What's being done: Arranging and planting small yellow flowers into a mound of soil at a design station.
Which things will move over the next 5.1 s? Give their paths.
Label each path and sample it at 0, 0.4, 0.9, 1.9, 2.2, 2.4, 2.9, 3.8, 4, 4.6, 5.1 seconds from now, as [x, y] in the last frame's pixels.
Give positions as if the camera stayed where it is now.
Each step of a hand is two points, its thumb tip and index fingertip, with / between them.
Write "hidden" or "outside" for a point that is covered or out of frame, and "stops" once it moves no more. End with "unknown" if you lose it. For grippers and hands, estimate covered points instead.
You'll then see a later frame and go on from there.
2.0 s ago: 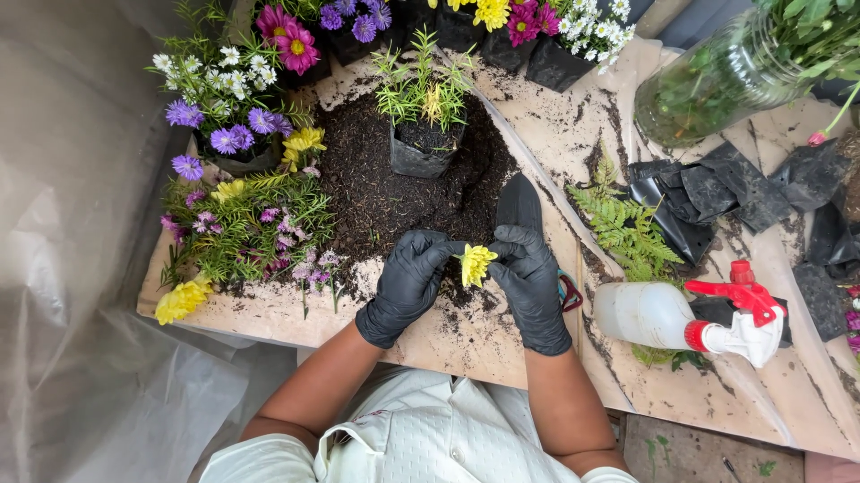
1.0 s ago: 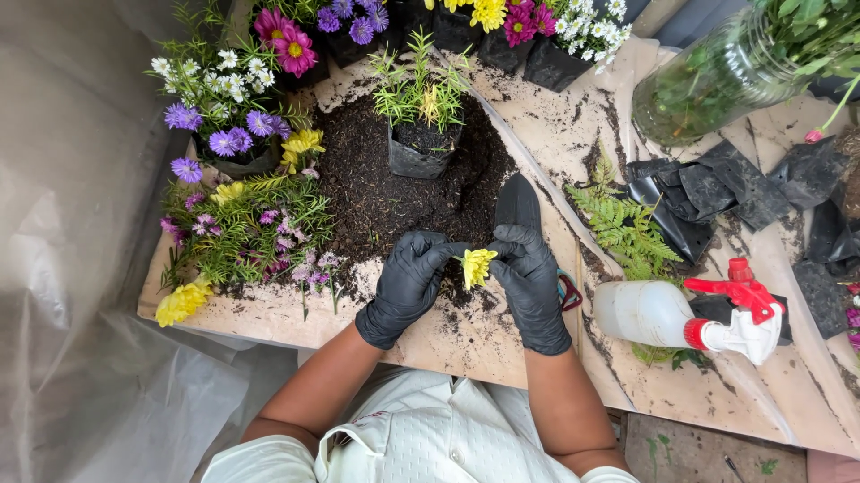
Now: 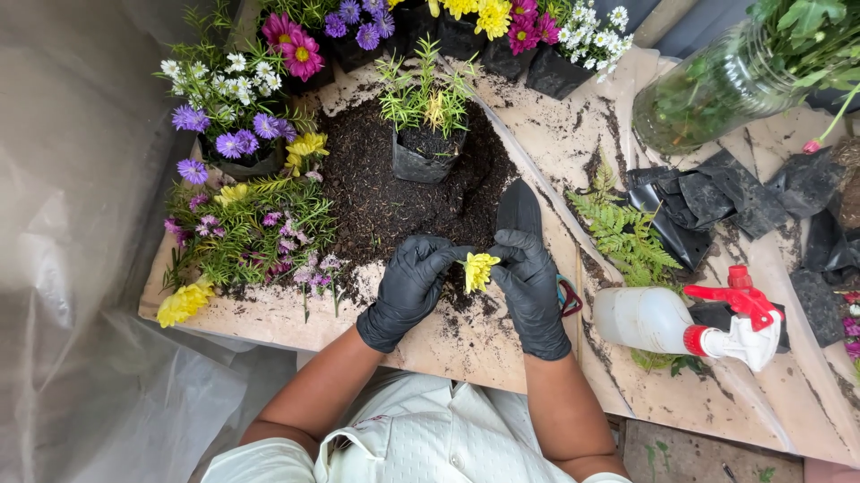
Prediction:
yellow chrysanthemum flower: [478, 271] [476, 268] [476, 265] [462, 260] [468, 263] [472, 267] [463, 259] [482, 253] [477, 247] [444, 121] [438, 103]
left hand: [443, 260]/[467, 243] [441, 259]/[465, 241] [442, 257]/[463, 237] [440, 256]/[449, 239] [445, 258]/[457, 241] [446, 259]/[463, 241] [446, 258]/[458, 243] [449, 258]/[460, 247] [442, 256]/[452, 244] stops
right hand: [493, 266]/[500, 236] [494, 265]/[499, 236] [492, 262]/[499, 229] [505, 257]/[507, 234] [493, 267]/[500, 237] [495, 265]/[500, 237] [486, 260]/[490, 230] [467, 264]/[484, 240] [465, 256]/[479, 238] [448, 133]/[448, 122] [445, 114]/[437, 98]

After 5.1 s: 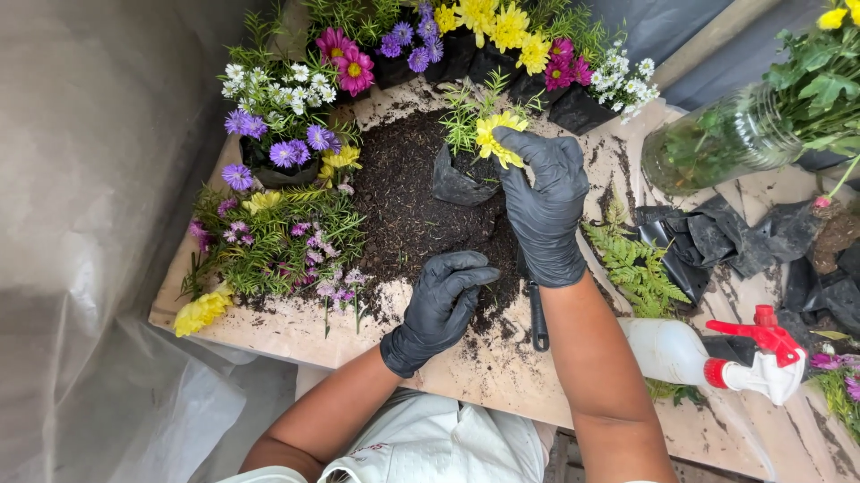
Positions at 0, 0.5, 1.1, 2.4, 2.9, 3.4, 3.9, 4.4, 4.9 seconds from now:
yellow chrysanthemum flower: [501, 138] [494, 145] [484, 151] [475, 167] stops
yellow chrysanthemum flower: [343, 157] [343, 157] [343, 157] [343, 157] [346, 154] [429, 216] [505, 258] [511, 267] [536, 253]
left hand: [479, 283]/[498, 272] [474, 287]/[498, 279] [473, 289]/[496, 281] [457, 279]/[476, 270] [362, 178]/[353, 174] [419, 253]/[440, 247] [490, 283]/[486, 251] [491, 284]/[493, 277] [482, 286]/[484, 276]
right hand: [503, 148]/[503, 134] [495, 156]/[496, 141] [491, 164]/[488, 145] [517, 237]/[514, 222] [509, 319]/[504, 317] [490, 289]/[495, 266] [500, 277]/[527, 238] [501, 281]/[530, 259] [523, 268]/[544, 252]

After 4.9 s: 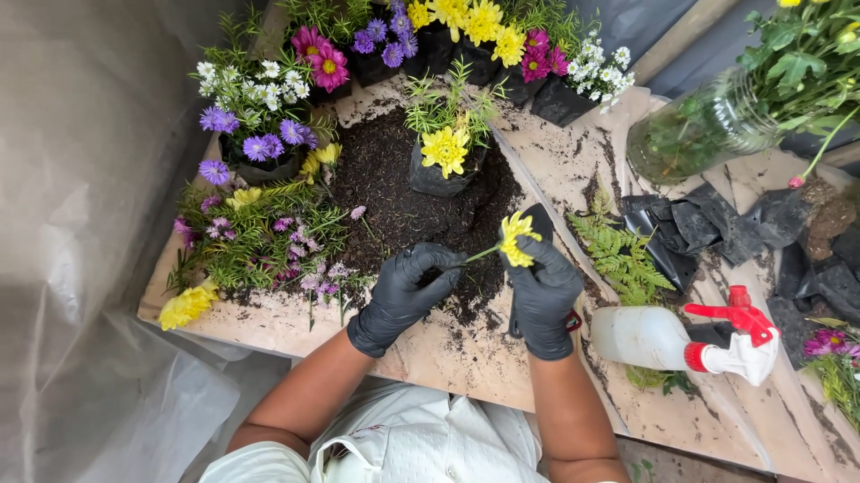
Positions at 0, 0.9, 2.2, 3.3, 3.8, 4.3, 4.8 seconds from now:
yellow chrysanthemum flower: [517, 239] [506, 139] [492, 144] [480, 152] [477, 150] [489, 153] [489, 153]
left hand: [459, 269]/[460, 260] [453, 265]/[458, 262] [452, 267]/[458, 267] [455, 266]/[460, 265] [457, 268]/[461, 267] [455, 268]/[460, 265] [381, 255]/[387, 252]
right hand: [501, 252]/[521, 236] [499, 152]/[503, 142] [495, 160]/[494, 145] [484, 171]/[483, 153] [482, 176]/[480, 150] [496, 223]/[509, 191] [472, 266]/[472, 239]

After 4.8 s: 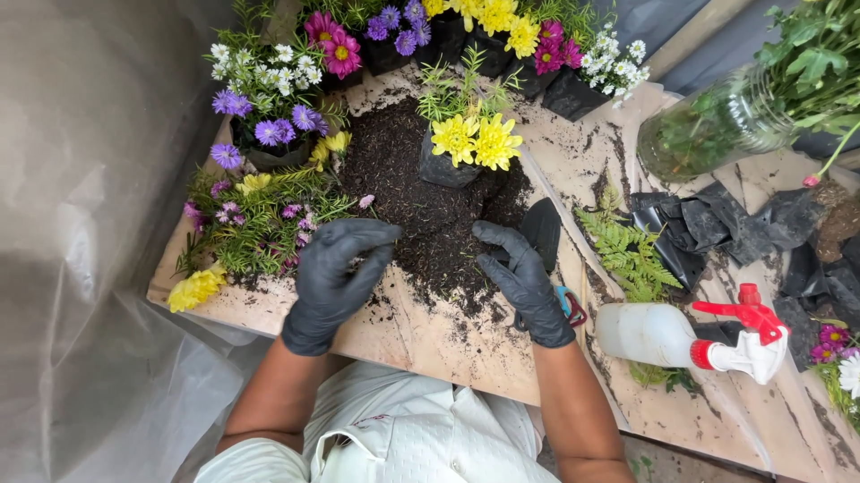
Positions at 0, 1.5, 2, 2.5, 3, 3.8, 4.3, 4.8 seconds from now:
large yellow chrysanthemum flower: [196, 288] [212, 281] [192, 269] [313, 215] [346, 230] [337, 228] stops
small green leafy sprig: hidden hidden hidden hidden hidden hidden [296, 184] [403, 211]
left hand: [387, 244]/[394, 240] [218, 288]/[168, 226] [185, 281]/[146, 218] [302, 227]/[289, 165] [366, 235]/[369, 195] [471, 277]/[491, 261] [305, 223]/[308, 184] [383, 242]/[382, 194]
right hand: [477, 259]/[477, 232] [473, 276]/[479, 232] [476, 271]/[480, 234] [490, 253]/[485, 247] [505, 248]/[505, 240] [509, 249]/[514, 251] [542, 264]/[547, 272] [468, 270]/[471, 251]

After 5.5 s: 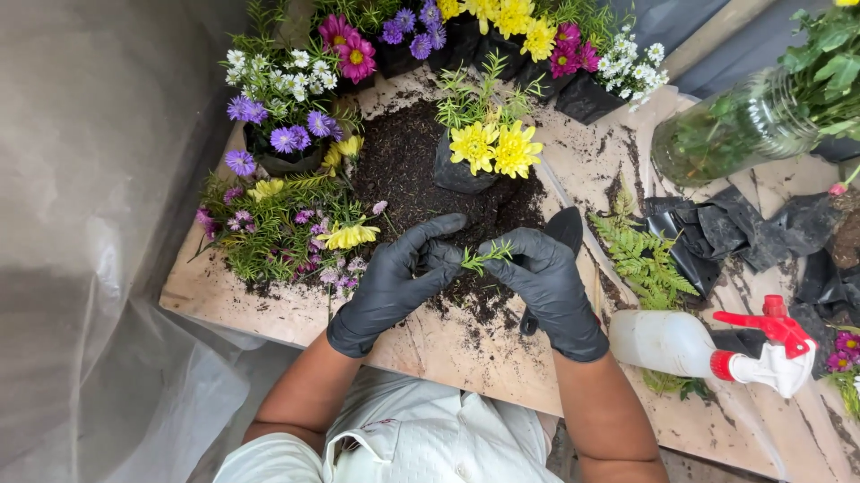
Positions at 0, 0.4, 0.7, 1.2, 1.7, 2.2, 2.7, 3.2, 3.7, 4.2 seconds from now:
yellow chrysanthemum flower: [473, 146] [473, 146] [473, 146] [473, 146] [473, 146] [473, 146] [473, 146] [469, 145] [507, 141] [651, 141]
yellow chrysanthemum flower: [516, 149] [516, 149] [516, 149] [516, 149] [516, 149] [516, 149] [516, 149] [514, 149] [556, 155] [673, 178]
black planter bag with greenery: [469, 162] [469, 162] [469, 162] [469, 162] [469, 162] [469, 162] [471, 161] [474, 156] [504, 151] [623, 162]
small green leafy sprig: [485, 256] [485, 249] [489, 244] [553, 80] outside hidden hidden hidden hidden hidden
left hand: [457, 265]/[458, 219] [454, 262]/[453, 216] [454, 258]/[455, 214] [443, 255]/[448, 220] [438, 253]/[450, 227] [474, 293]/[486, 276] [455, 256]/[456, 250] stops
right hand: [484, 258]/[488, 243] [484, 252]/[486, 239] [491, 240]/[492, 230] [533, 93]/[540, 89] [562, 6]/[565, 5] [447, 190]/[433, 161] [483, 196]/[516, 122] [457, 190]/[474, 115] [503, 176]/[519, 127] [604, 180]/[666, 168]

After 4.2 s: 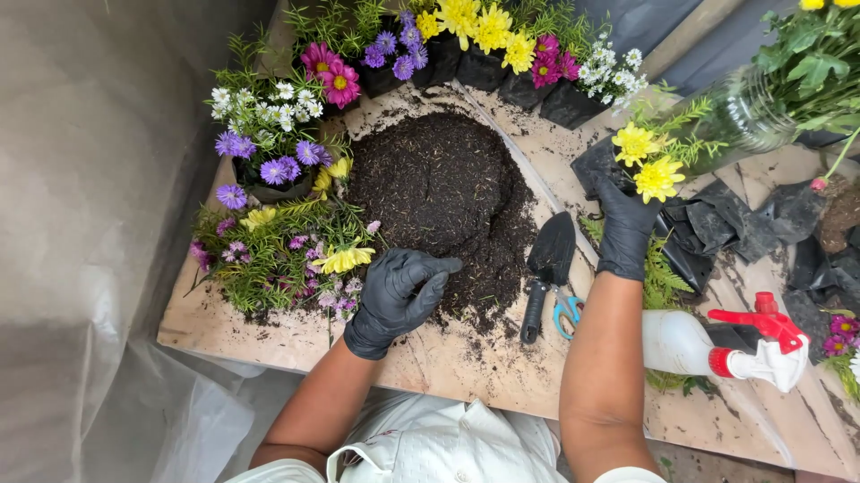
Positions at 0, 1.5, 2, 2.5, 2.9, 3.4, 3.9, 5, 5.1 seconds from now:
yellow chrysanthemum flower: [634, 144] [634, 121] [626, 114] [634, 115] [628, 112] stops
yellow chrysanthemum flower: [658, 178] [661, 144] [651, 137] [658, 144] [649, 138] stops
black planter bag with greenery: [609, 165] [613, 140] [604, 135] [611, 135] [605, 133] [601, 136] stops
black garden trowel: [547, 264] [547, 264] [547, 264] [547, 264] [547, 264] [547, 264] [547, 264] [559, 245] [567, 245]
left hand: [449, 272]/[451, 272] [453, 268]/[455, 270] [453, 271]/[452, 267] [455, 270]/[455, 271] [458, 271]/[454, 272] [459, 270]/[456, 274] [457, 270]/[454, 272] [441, 258]/[445, 255] [441, 256]/[451, 251]
right hand: [591, 183]/[652, 168] [618, 137]/[636, 137] [643, 125]/[645, 130] [649, 130]/[646, 130] [625, 124]/[637, 124] [591, 128]/[626, 127] [582, 160]/[624, 156] [544, 266]/[564, 239] [540, 271]/[567, 245]

